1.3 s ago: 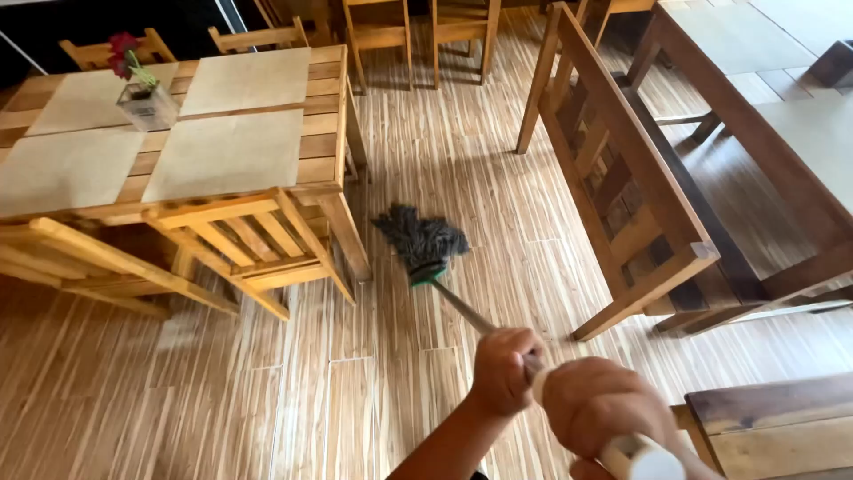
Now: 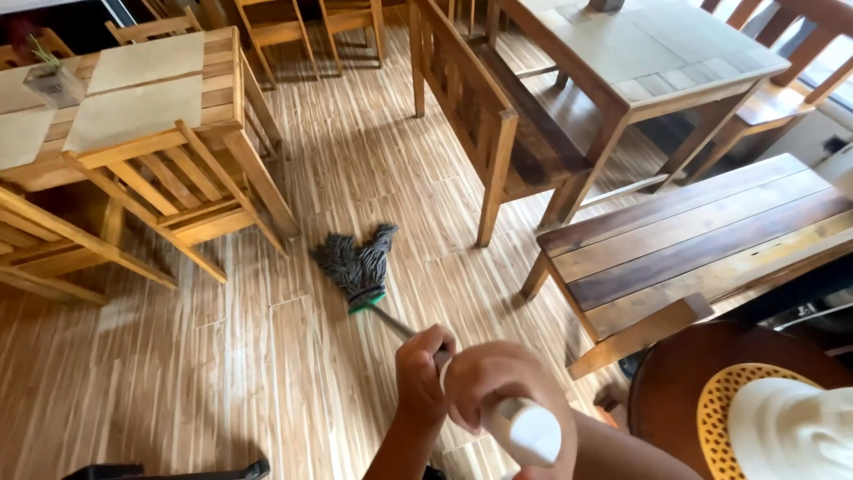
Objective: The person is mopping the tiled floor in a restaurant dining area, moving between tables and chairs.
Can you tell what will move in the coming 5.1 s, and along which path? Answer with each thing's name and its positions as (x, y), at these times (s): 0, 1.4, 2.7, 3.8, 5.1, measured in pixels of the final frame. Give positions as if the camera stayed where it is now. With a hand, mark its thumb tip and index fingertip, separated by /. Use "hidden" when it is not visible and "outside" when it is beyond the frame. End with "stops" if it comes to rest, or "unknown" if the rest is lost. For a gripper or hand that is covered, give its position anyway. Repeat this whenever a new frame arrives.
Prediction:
string mop with metal handle: (386, 319) (369, 247) (327, 112) (309, 126) (433, 265)
left hand: (428, 350)/(446, 355) (407, 308)/(415, 308) (340, 157)/(349, 166) (345, 193)/(335, 175) (462, 269)/(480, 289)
right hand: (535, 472)/(477, 412) (471, 342)/(448, 357) (349, 143)/(353, 151) (330, 155)/(330, 179) (630, 308)/(587, 328)

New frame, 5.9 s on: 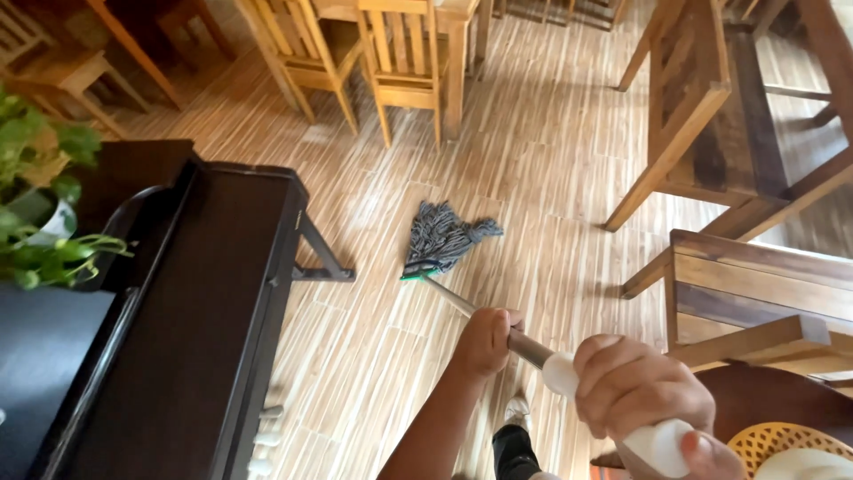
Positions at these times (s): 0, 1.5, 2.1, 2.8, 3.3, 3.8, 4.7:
string mop with metal handle: (450, 295) (443, 153) (414, 106) (396, 69) (404, 10) (433, 2) (418, 100)
left hand: (508, 311)/(512, 338) (489, 199)/(482, 204) (451, 147)/(448, 162) (424, 120)/(433, 131) (419, 48)/(437, 60) (462, 21)/(471, 44) (469, 79)/(469, 99)
right hand: (696, 444)/(615, 434) (574, 179)/(540, 205) (517, 100)/(497, 130) (460, 54)/(453, 85) outside outside unknown

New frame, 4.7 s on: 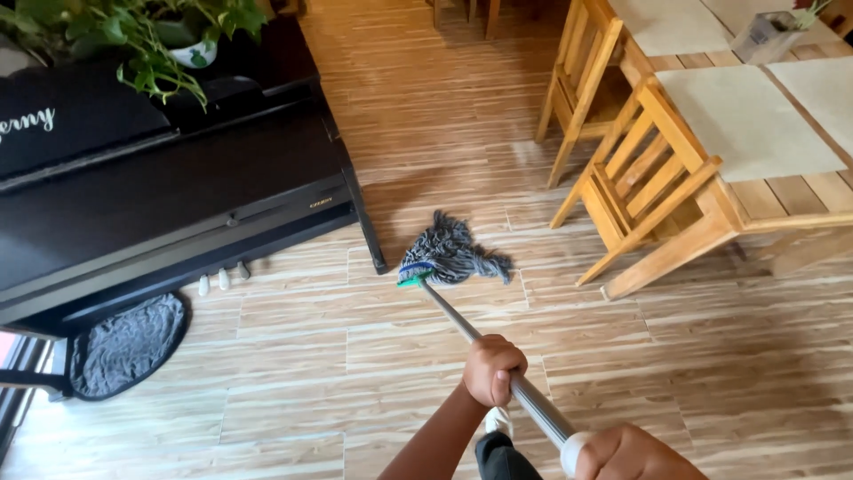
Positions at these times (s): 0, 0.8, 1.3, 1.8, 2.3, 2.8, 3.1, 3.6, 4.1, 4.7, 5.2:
string mop with metal handle: (450, 312) (383, 161) (385, 98) (385, 80) (444, 114) (514, 158) (482, 166) (384, 322) (401, 263) (418, 95) (388, 51)
left hand: (513, 369)/(514, 374) (417, 213)/(425, 225) (414, 145)/(419, 144) (435, 136)/(429, 119) (510, 172)/(495, 158) (586, 219)/(579, 201) (548, 232)/(535, 225) (472, 365)/(457, 365) (478, 324)/(461, 329) (494, 161)/(479, 158) (436, 127)/(425, 123)

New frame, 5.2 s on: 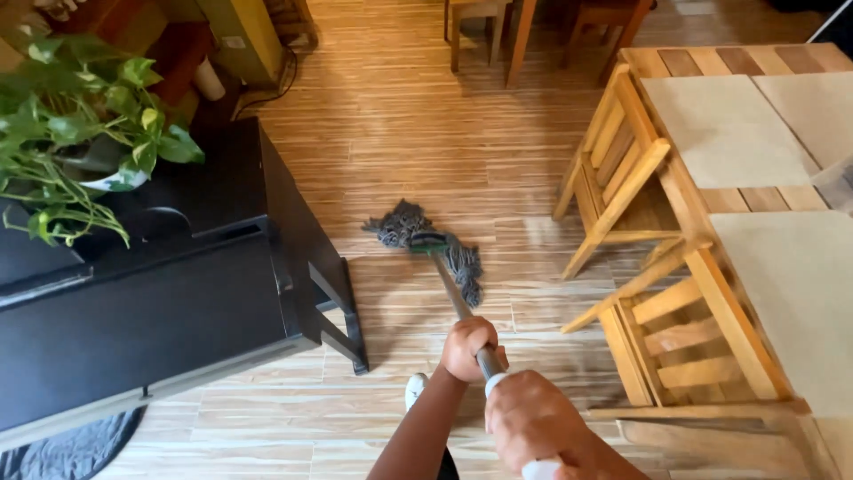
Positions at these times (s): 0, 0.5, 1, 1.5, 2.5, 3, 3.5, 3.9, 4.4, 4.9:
string mop with metal handle: (450, 285) (429, 206) (443, 193) (507, 264) outside outside (495, 384) (517, 282) (563, 221) (568, 143)
left hand: (503, 347)/(490, 347) (463, 263)/(455, 261) (483, 251)/(477, 249) (588, 317)/(574, 319) outside outside (538, 430)/(526, 430) (557, 344)/(544, 342) (585, 284)/(577, 281) (593, 210)/(584, 207)
right hand: (562, 472)/(527, 463) (467, 282)/(454, 294) (509, 265)/(484, 279) (770, 401)/(663, 410) outside outside outside (614, 456)/(564, 441) (672, 324)/(615, 328) (658, 193)/(615, 212)

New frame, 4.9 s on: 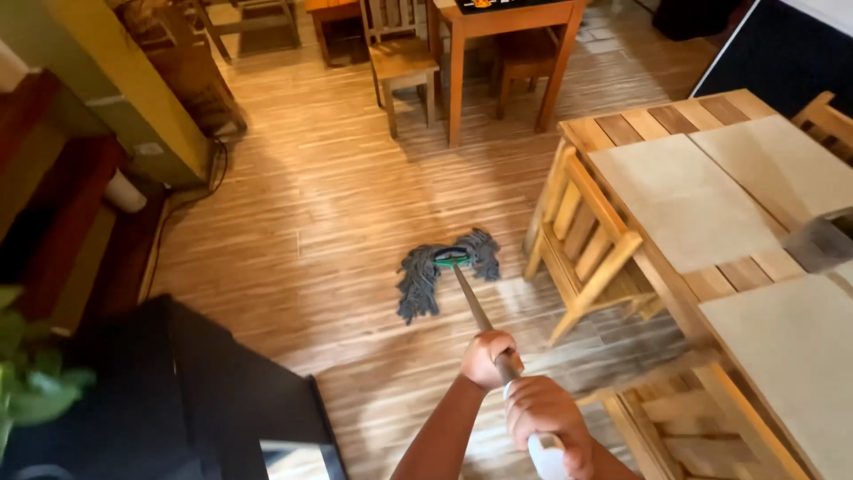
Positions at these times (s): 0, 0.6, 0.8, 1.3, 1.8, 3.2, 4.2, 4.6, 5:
string mop with metal handle: (471, 299) (463, 217) (463, 186) (446, 121) (463, 84) (481, 115) (399, 196) (334, 252) (336, 229)
left hand: (519, 358)/(508, 357) (506, 282)/(495, 281) (497, 251)/(487, 249) (482, 181)/(475, 180) (496, 140)/(489, 139) (518, 173)/(509, 175) (444, 255)/(436, 258) (399, 305)/(389, 312) (395, 281)/(388, 283)
right hand: (579, 459)/(531, 447) (536, 296)/(503, 310) (519, 244)/(493, 262) (513, 154)/(489, 178) (534, 95)/(506, 122) (592, 92)/(568, 145) (449, 212)/(446, 262) (390, 302)/(389, 352) (381, 326)/(401, 329)

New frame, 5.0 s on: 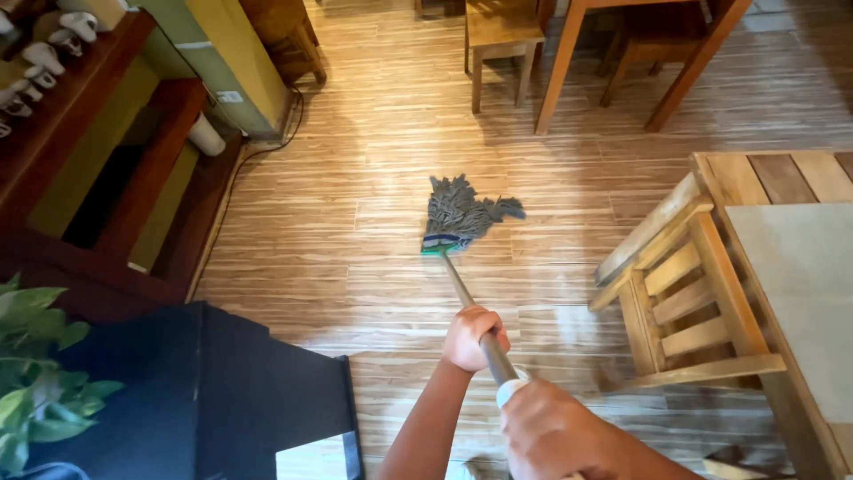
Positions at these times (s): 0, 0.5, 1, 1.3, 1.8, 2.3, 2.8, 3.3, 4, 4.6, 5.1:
string mop with metal handle: (457, 283) (440, 183) (449, 131) (467, 87) (489, 34) outside outside outside outside outside outside
left hand: (502, 330)/(494, 332) (475, 243)/(467, 243) (479, 190)/(471, 186) (491, 151)/(486, 147) (517, 94)/(508, 91) (509, 46)/(501, 43) (500, 5)/(494, 3) outside outside outside outside
right hand: outside/(549, 471) (506, 288)/(509, 296) (527, 168)/(514, 195) (540, 131)/(529, 153) (570, 23)/(551, 55) outside outside outside outside outside outside

